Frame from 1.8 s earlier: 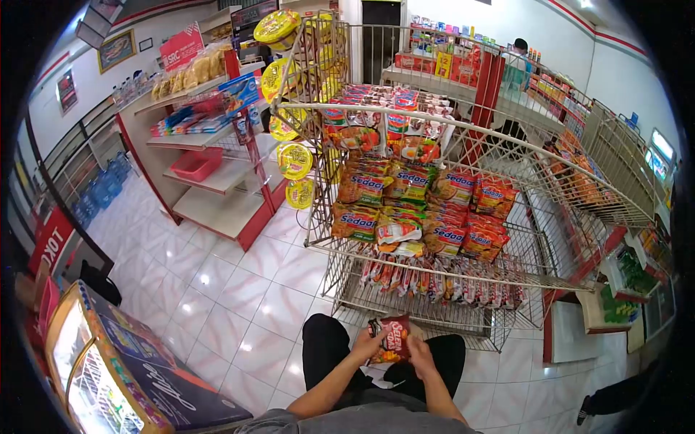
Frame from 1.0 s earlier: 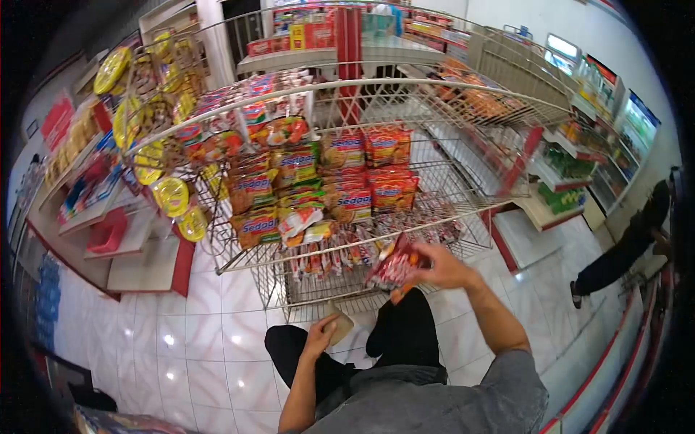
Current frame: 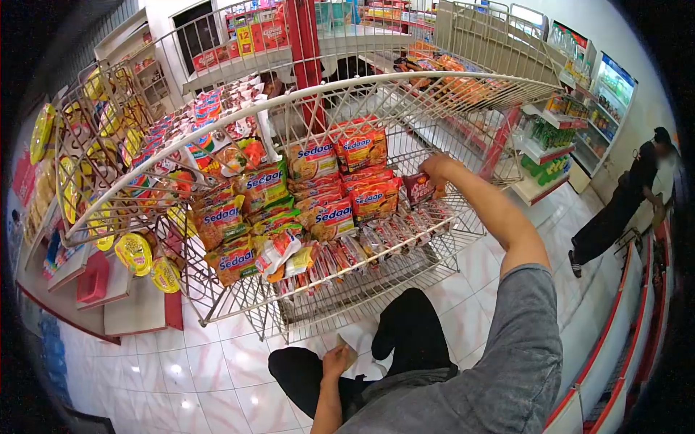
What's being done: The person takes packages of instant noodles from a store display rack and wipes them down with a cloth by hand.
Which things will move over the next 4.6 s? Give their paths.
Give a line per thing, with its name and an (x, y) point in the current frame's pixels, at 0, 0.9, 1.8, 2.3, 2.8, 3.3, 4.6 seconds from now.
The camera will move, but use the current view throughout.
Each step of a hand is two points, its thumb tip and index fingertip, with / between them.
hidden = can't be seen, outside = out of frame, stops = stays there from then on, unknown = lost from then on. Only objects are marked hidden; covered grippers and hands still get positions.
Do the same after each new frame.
beige wiping cloth: (346, 354) (345, 356) (379, 355) (406, 325) (405, 325) (412, 322) (350, 330)
white and orange Sedaap noodle packet: (277, 252) (277, 252) (277, 252) (277, 252) (277, 252) (269, 243) (343, 354)
left hand: (348, 347)/(343, 348) (347, 348)/(343, 348) (371, 363)/(370, 357) (331, 335)/(329, 331) (305, 276)/(286, 255) (260, 247)/(250, 238) (335, 350)/(341, 341)
right hand: (435, 187)/(427, 176) (415, 162)/(413, 151) (383, 355)/(383, 355) (412, 327)/(410, 326) (411, 327)/(410, 328) (418, 326)/(416, 323) (357, 355)/(341, 335)

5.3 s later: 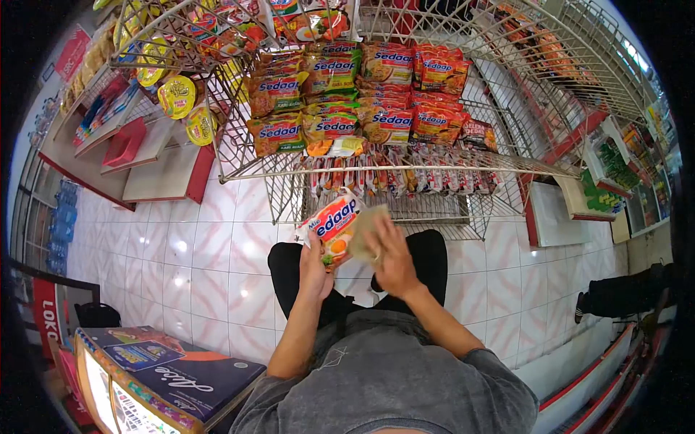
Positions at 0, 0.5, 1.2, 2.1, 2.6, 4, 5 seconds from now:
beige wiping cloth: (367, 233) (379, 228) (346, 256) (360, 230) (365, 245) (346, 250) (379, 240)
white and orange Sedaap noodle packet: (331, 228) (352, 245) (348, 225) (356, 276) (349, 274) (332, 241) (355, 263)
left hand: (310, 231)/(332, 227) (350, 246)/(348, 236) (321, 245)/(344, 233) (320, 249)/(357, 240) (330, 268)/(355, 258) (319, 246)/(335, 236) (366, 267)/(361, 250)
right hand: (374, 257)/(365, 231) (384, 244)/(382, 223) (354, 279)/(343, 252) (370, 262)/(355, 240) (369, 258)/(363, 233) (355, 274)/(349, 243) (381, 246)/(369, 252)

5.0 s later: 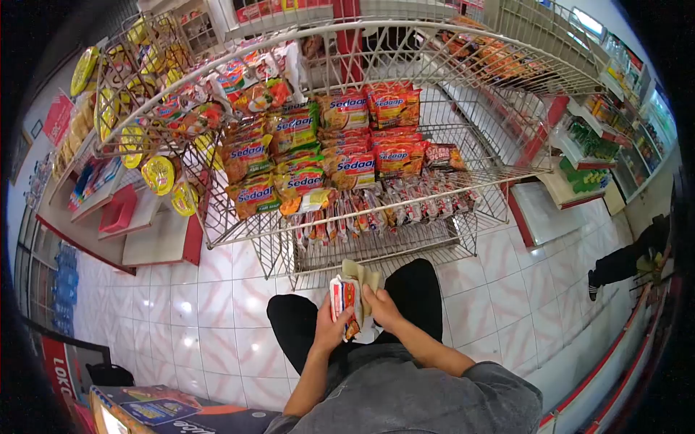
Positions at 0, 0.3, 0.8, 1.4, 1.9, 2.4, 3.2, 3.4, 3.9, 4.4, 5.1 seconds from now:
beige wiping cloth: (362, 280) (353, 298) (356, 292) (363, 289) (368, 286) (358, 293) (367, 284) (368, 291) (376, 278) hidden hidden
white and orange Sedaap noodle packet: (344, 305) (323, 295) (336, 296) (345, 295) (348, 305) (334, 301) (340, 287) (326, 282) (355, 297) (346, 291) (355, 292)
left hand: (351, 307)/(344, 292) (331, 297)/(320, 286) (347, 307)/(308, 277) (361, 310)/(320, 278) (355, 303)/(329, 293) (339, 295)/(318, 289) (336, 288)/(328, 278) (317, 286)/(315, 276) (344, 296)/(346, 288) (333, 291)/(333, 283) (336, 294)/(342, 284)
right hand: (364, 286)/(355, 293) (349, 302)/(343, 313) (353, 296)/(347, 310) (360, 293)/(357, 300) (370, 283)/(361, 284) (355, 294)/(344, 306) (360, 290)/(358, 283) (371, 285)/(373, 292) (370, 280)/(360, 286) (359, 296)/(364, 286) (361, 298)/(366, 277)

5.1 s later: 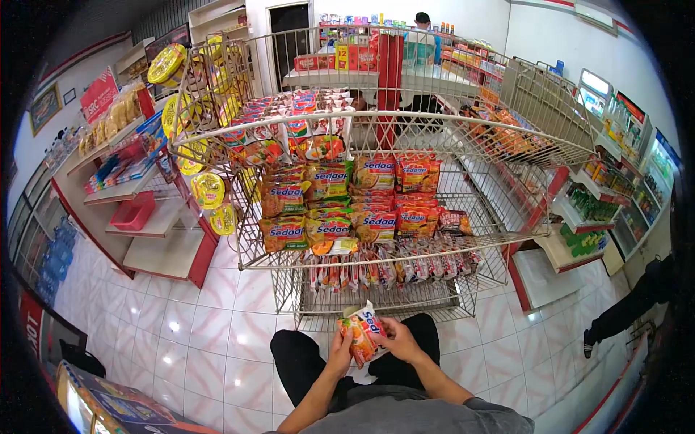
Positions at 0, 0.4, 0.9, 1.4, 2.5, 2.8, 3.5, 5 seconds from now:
beige wiping cloth: hidden (357, 337) (350, 348) (341, 342) (342, 346) (343, 345) (361, 332) (405, 324)
white and orange Sedaap noodle packet: (364, 333) (383, 315) (415, 19) (395, 90) (395, 130) (392, 136) (389, 142) (389, 142)
white and yellow noodle packet: (335, 246) (335, 246) (335, 246) (335, 246) (335, 246) (335, 246) (335, 246) (346, 236)
left hand: (350, 330)/(355, 323) (343, 332)/(352, 326) (350, 343)/(352, 343) (349, 343)/(347, 343) (348, 348)/(344, 346) (350, 349)/(344, 347) (357, 344)/(352, 320) (343, 248)/(330, 213)
right hand: (372, 336)/(377, 320) (391, 324)/(394, 301) (426, 18)/outside (388, 85)/(387, 64) (395, 131)/(395, 113) (389, 126)/(404, 130) (377, 346)/(375, 328) (416, 321)/(404, 321)

